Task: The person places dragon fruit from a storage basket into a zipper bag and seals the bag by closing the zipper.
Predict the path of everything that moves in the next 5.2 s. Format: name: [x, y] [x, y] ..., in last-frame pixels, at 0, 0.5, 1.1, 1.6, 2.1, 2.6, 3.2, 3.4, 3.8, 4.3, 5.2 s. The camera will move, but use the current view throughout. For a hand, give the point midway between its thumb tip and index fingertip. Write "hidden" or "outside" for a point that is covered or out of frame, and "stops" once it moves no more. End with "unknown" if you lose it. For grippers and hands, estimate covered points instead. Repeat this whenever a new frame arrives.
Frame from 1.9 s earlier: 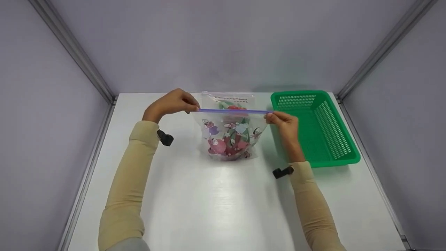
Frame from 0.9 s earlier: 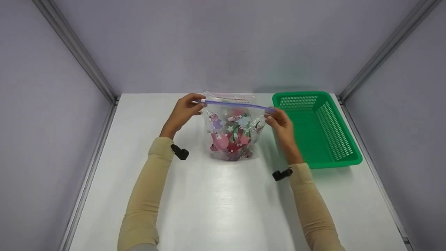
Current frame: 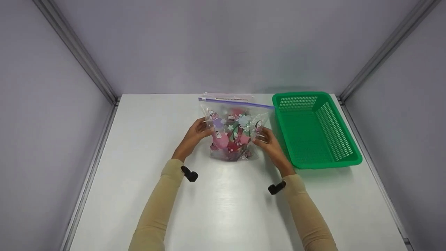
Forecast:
printed purple-zipper bag holding dragon fruit: [233, 132] [233, 132] [233, 132] [232, 134] [227, 135] [219, 130] [207, 120] [204, 119] [196, 114] [186, 112] [182, 119]
left hand: [211, 123] [214, 136] [216, 139] [216, 140] [211, 140] [202, 137] [189, 127] [186, 125] [179, 121] [169, 118] [163, 125]
right hand: [257, 132] [252, 139] [250, 140] [248, 141] [241, 142] [233, 139] [225, 128] [222, 126] [214, 121] [207, 121] [201, 126]

